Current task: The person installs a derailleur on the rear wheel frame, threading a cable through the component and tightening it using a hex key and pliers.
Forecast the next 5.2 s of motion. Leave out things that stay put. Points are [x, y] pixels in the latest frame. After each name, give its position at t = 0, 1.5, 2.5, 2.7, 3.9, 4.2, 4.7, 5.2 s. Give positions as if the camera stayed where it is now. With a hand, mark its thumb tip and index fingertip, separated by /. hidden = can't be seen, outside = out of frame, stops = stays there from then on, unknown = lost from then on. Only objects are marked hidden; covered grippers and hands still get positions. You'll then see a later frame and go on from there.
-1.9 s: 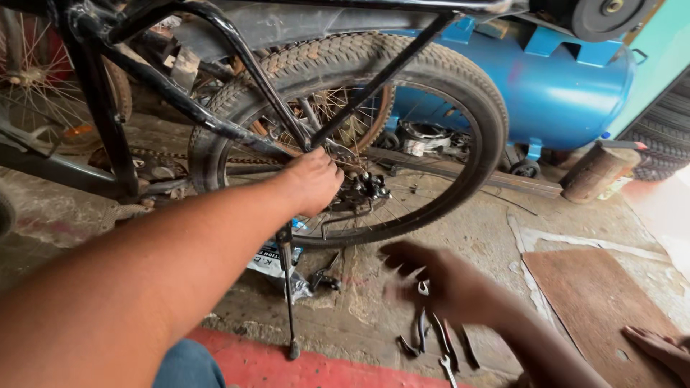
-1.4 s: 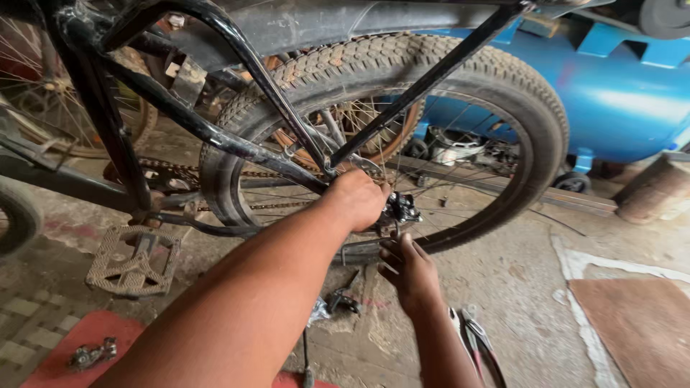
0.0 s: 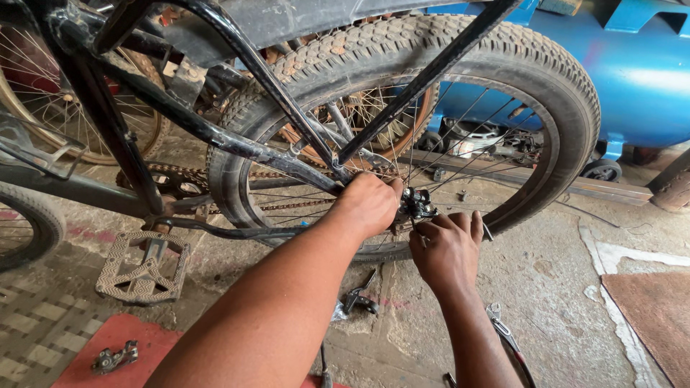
L-shaped hex key: [474, 220] [414, 241] [405, 220] [403, 219] [410, 225] [415, 225] [419, 216] [418, 219]
left hand: [388, 196]/[389, 185] [381, 206]/[373, 209] [403, 236]/[372, 211] [403, 233]/[370, 213] [405, 238]/[370, 214] [405, 239]/[369, 212] [409, 235]/[366, 218] [409, 234]/[368, 216]
right hand: [412, 233]/[415, 230] [430, 250]/[424, 244] [425, 219]/[418, 215] [426, 210]/[414, 213] [424, 232]/[417, 235] [433, 231]/[423, 227] [437, 212]/[429, 209] [423, 221]/[429, 212]

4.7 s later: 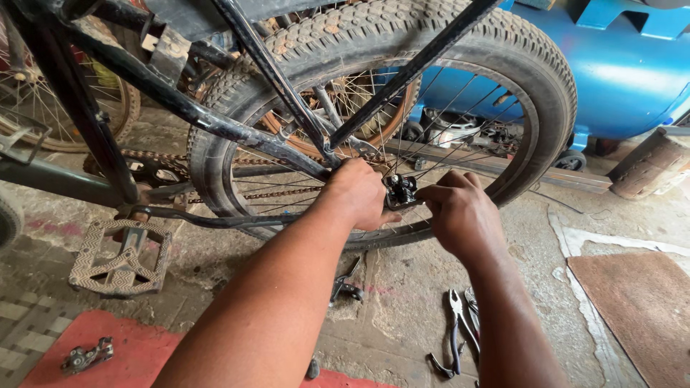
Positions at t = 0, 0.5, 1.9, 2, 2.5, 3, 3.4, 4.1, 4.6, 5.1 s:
L-shaped hex key: [408, 204] [406, 207] [406, 222] [407, 221] [414, 221] [423, 221] stops
left hand: [398, 223]/[354, 206] [397, 222]/[356, 204] [397, 230]/[356, 198] [397, 228]/[353, 199] [395, 225]/[354, 202] [397, 224]/[356, 199] [394, 221]/[352, 200] [401, 208]/[372, 195] [546, 295]/[539, 267] outside
right hand: [425, 200]/[417, 197] [412, 209]/[417, 200] [415, 219]/[424, 219] [416, 219]/[427, 219] [418, 199]/[420, 201] [481, 342]/[459, 294] [532, 379]/[523, 325] outside unknown

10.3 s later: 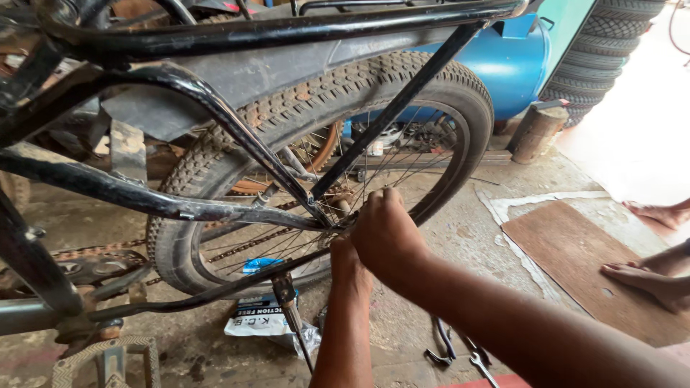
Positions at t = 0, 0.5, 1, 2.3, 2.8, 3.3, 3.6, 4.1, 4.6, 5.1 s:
L-shaped hex key: hidden hidden [430, 217] hidden [425, 214] [421, 322] stops
T-shaped hex wrench with loop handle: [440, 357] [440, 357] [440, 357] [440, 357] [440, 357] [451, 352] [442, 339] [460, 167] [434, 174] [435, 174]
left hand: [372, 224]/[376, 230] [371, 229]/[376, 225] [388, 218]/[369, 194] [377, 215]/[374, 208] [391, 215]/[377, 183] [389, 211]/[380, 189] [373, 220]/[373, 204] [377, 199]/[383, 189] [377, 200]/[385, 196] [377, 203]/[385, 201]
right hand: [384, 249]/[390, 228] [379, 248]/[387, 243] [432, 226]/[424, 227] [390, 200]/[387, 195] [408, 209]/[411, 218] [439, 315]/[450, 315] [449, 345]/[451, 347] [459, 166]/[455, 162] [426, 169]/[425, 169] [429, 168]/[427, 168]

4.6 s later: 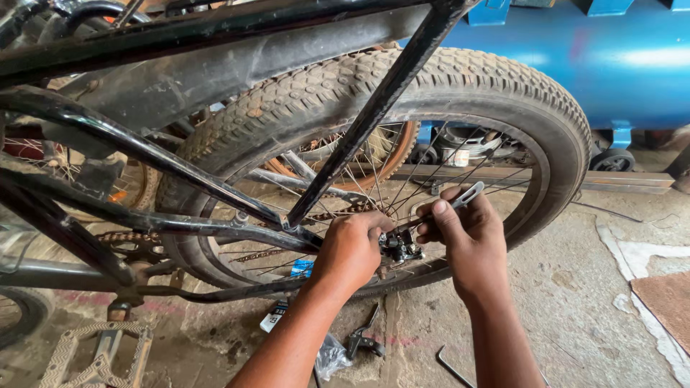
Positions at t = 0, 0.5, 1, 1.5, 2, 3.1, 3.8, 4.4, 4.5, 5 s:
T-shaped hex wrench with loop handle: [440, 211] [439, 212] [411, 201] [397, 226] [401, 225] [376, 216] [386, 216] [385, 211] [386, 212] [375, 220]
left hand: [377, 228]/[390, 224] [377, 231]/[388, 230] [367, 234]/[384, 227] [379, 245]/[376, 237] [377, 256]/[364, 223] [379, 250]/[370, 236] stops
right hand: [439, 201]/[441, 200] [444, 200]/[444, 198] [437, 196]/[438, 183] [447, 203]/[439, 195] [426, 209]/[421, 206] [423, 213]/[420, 204] [423, 209]/[422, 207] [423, 212]/[420, 202] [423, 213]/[420, 205] [414, 215]/[413, 216]

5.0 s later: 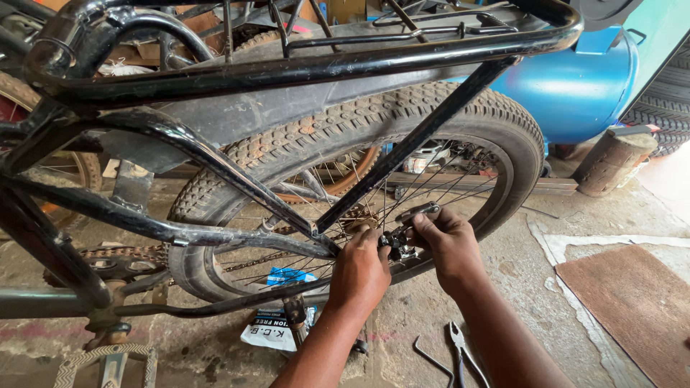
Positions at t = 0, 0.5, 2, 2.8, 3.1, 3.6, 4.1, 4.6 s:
T-shaped hex wrench with loop handle: [412, 220] [414, 218] [439, 228] [439, 231] [439, 231] [439, 230] [438, 228] [435, 232]
left hand: [387, 248]/[378, 238] [387, 248]/[378, 240] [414, 267]/[397, 227] stops
right hand: [417, 216]/[413, 217] [425, 207]/[423, 201] [453, 217]/[448, 218] [455, 219]/[445, 215] [455, 221]/[445, 217] [457, 222]/[446, 217] [456, 224]/[445, 216] [451, 222]/[443, 213]

